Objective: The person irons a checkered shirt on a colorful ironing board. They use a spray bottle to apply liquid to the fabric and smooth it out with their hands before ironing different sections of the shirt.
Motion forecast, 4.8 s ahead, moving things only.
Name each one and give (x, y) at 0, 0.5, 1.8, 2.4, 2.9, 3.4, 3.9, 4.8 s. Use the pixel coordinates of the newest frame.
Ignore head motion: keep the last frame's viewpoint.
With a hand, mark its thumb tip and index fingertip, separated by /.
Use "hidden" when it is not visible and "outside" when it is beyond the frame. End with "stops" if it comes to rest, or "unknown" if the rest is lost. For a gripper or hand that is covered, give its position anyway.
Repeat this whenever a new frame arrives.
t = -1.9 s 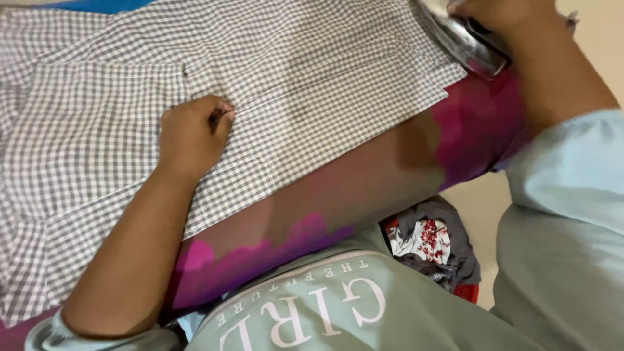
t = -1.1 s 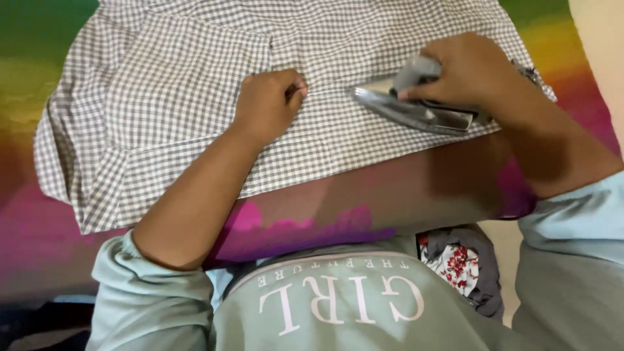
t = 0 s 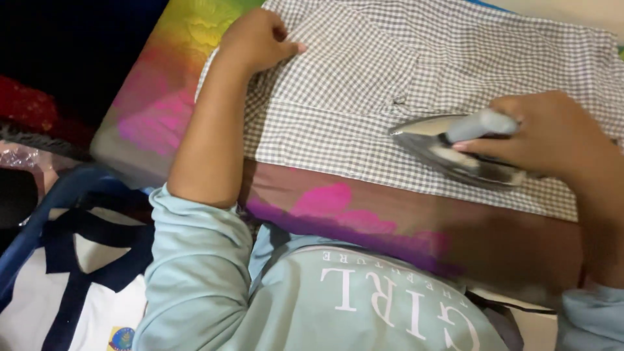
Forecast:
gray and chrome clothes iron: (463, 149) (391, 156) (342, 142) (320, 143) (326, 154) (413, 163) (491, 164) (619, 191)
left hand: (304, 51)/(282, 44) (301, 40)/(284, 33) (215, 103)/(177, 68) (312, 40)/(302, 20) (310, 44)/(305, 6) (319, 44)/(304, 36) (321, 39)/(317, 11) (458, 183)/(482, 139)
right hand: (461, 150)/(491, 142) (396, 165)/(408, 145) (336, 138)/(365, 120) (319, 149)/(334, 126) (323, 156)/(345, 132) (400, 167)/(408, 150) (470, 167)/(479, 151) (594, 183)/outside

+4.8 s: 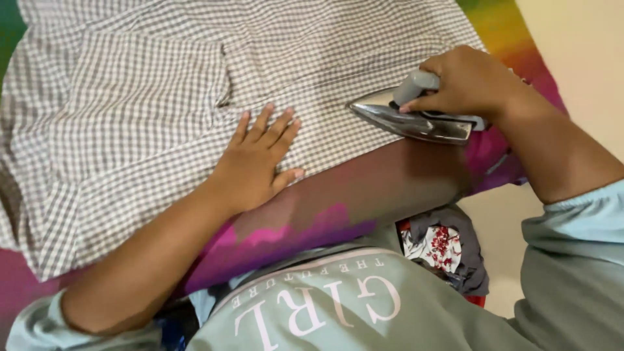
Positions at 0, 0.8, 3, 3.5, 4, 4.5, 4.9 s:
gray and white checkered shirt: (249, 88) (249, 88) (249, 88) (288, 82) (278, 88) (266, 89) (268, 89)
gray and chrome clothes iron: (417, 112) (485, 76) outside (526, 17) stops
left hand: (302, 172)/(299, 121) (306, 170)/(305, 121) (234, 131)/(238, 102) (84, 108)/(120, 130) (71, 110)/(117, 140) (49, 112)/(60, 149) (63, 131)/(66, 164)
right hand: (405, 111)/(425, 94) (478, 59)/(507, 40) outside (177, 58)/(175, 50) (168, 64)/(169, 45) (175, 193)/(173, 204) (180, 243)/(179, 213)

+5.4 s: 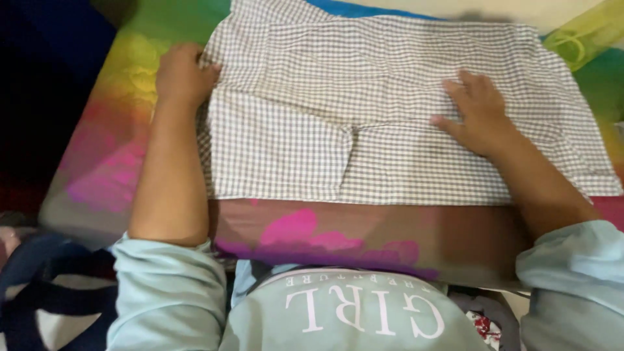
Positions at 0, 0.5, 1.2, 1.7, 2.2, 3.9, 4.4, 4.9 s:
gray and white checkered shirt: (380, 112) (372, 107) (367, 112) (374, 107) (380, 107) (387, 87) (375, 106) (368, 107)
left hand: (217, 67)/(203, 60) (223, 14)/(197, 25) outside/(210, 6) outside outside (198, 120)/(193, 131) (185, 152)/(166, 160) (205, 49)/(190, 62)
right hand: (434, 119)/(445, 82) (530, 53)/(536, 47) (562, 14)/(564, 13) (552, 5)/(575, 0) (556, 22)/(573, 21) (608, 146)/(619, 140) (605, 195)/(615, 188) (559, 75)/(576, 68)

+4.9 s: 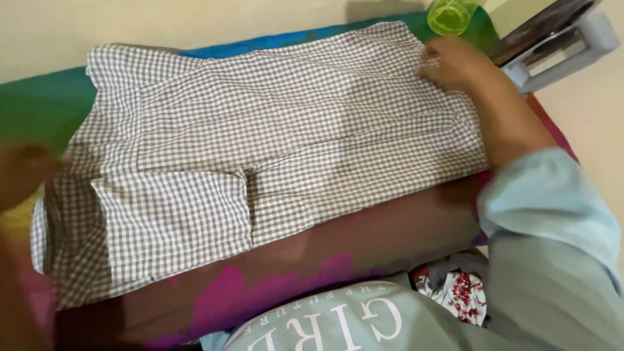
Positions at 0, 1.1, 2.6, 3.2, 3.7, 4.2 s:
gray and white checkered shirt: (268, 151) (276, 149) (271, 141) (263, 137) (263, 141) (259, 134)
left hand: (71, 155)/(61, 172) (118, 85)/(111, 74) (391, 194)/(403, 167) (391, 169)/(387, 135) (392, 164)/(384, 132) (386, 169)/(380, 134)
right hand: (413, 73)/(426, 62) (396, 50)/(404, 38) (489, 144)/(462, 131) (386, 35)/(394, 26) (381, 25)/(386, 24) (391, 93)/(401, 61)

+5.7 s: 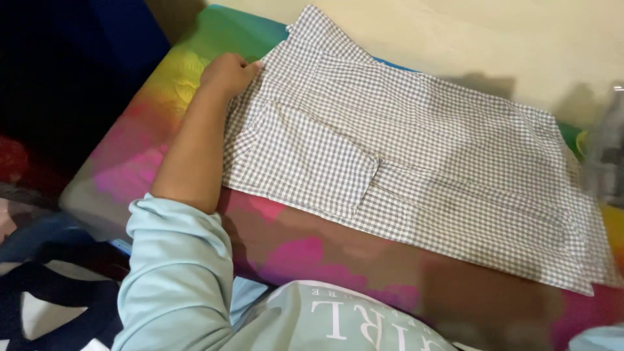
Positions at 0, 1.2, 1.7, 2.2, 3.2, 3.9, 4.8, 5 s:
gray and white checkered shirt: (409, 156) (405, 161) (403, 159) (402, 151) (404, 162) (400, 162) (395, 157) (393, 154)
gray and chrome clothes iron: hidden (365, 121) (328, 94) (322, 79) (391, 132) (447, 147) (547, 154) (550, 162)

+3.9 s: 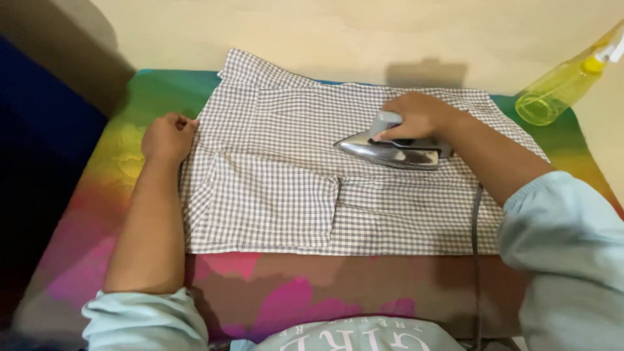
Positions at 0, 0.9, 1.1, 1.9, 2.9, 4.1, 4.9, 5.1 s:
gray and chrome clothes iron: (392, 147) (487, 129) (494, 136) (554, 163) (585, 161) (508, 140) (528, 136) (518, 126)
right hand: (376, 136)/(385, 126) (473, 108)/(495, 99) (478, 118)/(503, 104) (542, 142)/(571, 141) (581, 136)/(617, 139) (494, 120)/(521, 111) (519, 112)/(551, 107) (510, 99)/(546, 95)

